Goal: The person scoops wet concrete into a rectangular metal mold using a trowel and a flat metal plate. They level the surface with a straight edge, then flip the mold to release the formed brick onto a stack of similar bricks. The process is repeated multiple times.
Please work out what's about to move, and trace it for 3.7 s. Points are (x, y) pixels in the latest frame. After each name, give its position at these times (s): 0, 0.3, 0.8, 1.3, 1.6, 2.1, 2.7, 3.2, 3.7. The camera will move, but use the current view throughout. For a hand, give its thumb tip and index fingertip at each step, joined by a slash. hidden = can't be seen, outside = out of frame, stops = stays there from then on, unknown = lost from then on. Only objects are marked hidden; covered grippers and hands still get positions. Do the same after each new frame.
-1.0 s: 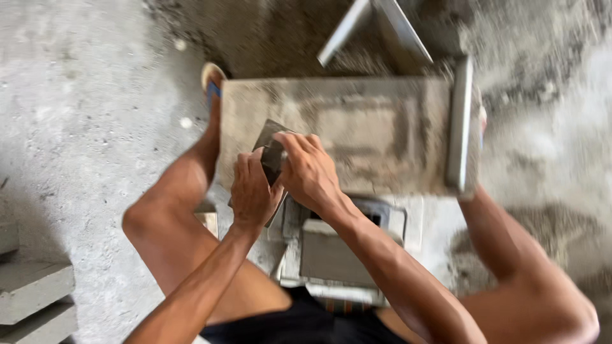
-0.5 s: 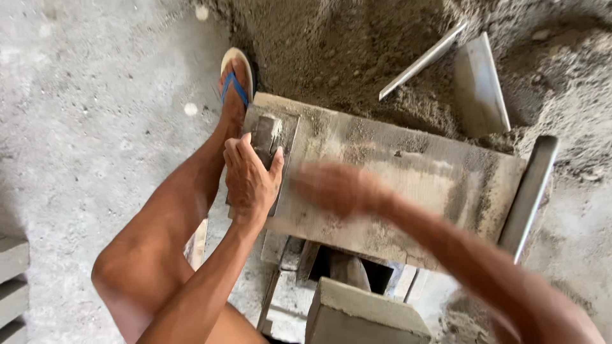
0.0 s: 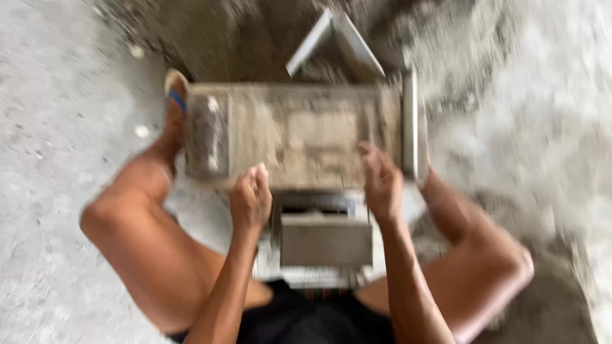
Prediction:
freshly molded concrete brick: (325, 242) (325, 242) (323, 220) hidden hidden hidden hidden outside outside
left hand: (260, 173)/(265, 178) (263, 206)/(278, 217) (255, 178)/(275, 193) unknown
right hand: (366, 165)/(360, 153) (403, 221)/(385, 218) (374, 183)/(351, 195) unknown

